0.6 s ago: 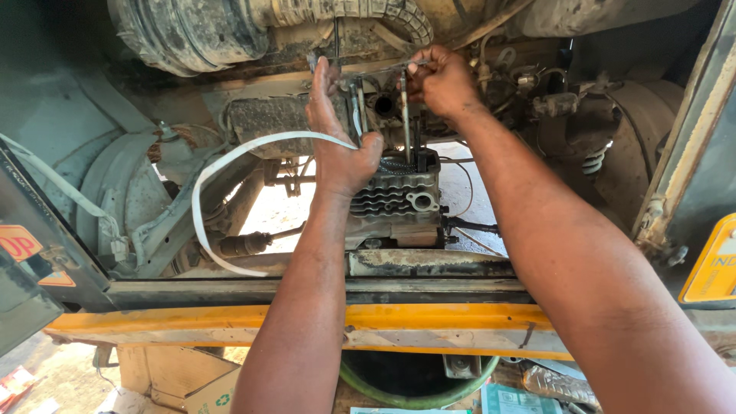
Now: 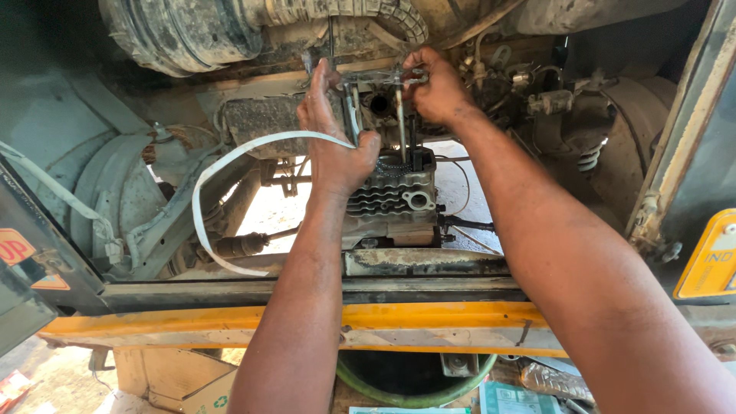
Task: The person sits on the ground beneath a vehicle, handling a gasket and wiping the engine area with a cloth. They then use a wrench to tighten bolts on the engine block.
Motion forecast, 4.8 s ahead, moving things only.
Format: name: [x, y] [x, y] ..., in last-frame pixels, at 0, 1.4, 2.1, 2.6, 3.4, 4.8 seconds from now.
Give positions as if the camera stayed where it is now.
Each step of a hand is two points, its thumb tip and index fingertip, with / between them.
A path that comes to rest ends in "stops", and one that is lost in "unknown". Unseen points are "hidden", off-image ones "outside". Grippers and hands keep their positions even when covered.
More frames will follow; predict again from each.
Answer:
white plastic strap: [207, 173] [371, 306] [369, 315] [369, 315] [369, 315] [377, 301]
left hand: [363, 139]/[320, 61] [362, 316]/[383, 282] outside outside outside [410, 165]/[422, 148]
right hand: [408, 89]/[405, 67] [464, 162]/[470, 151] outside outside outside [441, 174]/[447, 190]

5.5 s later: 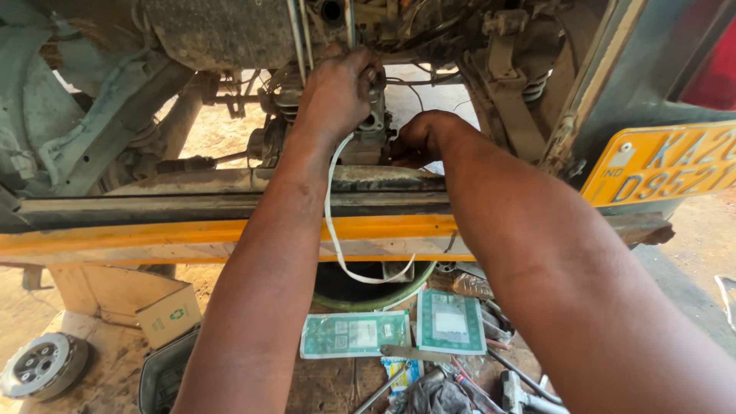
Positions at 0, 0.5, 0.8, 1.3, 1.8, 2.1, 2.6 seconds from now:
right hand: [393, 149]/[388, 152] [393, 155]/[390, 159] [393, 159]/[391, 163] [392, 159]/[391, 161] [392, 156]/[391, 161] [393, 154]/[396, 164] [395, 158]/[399, 167]

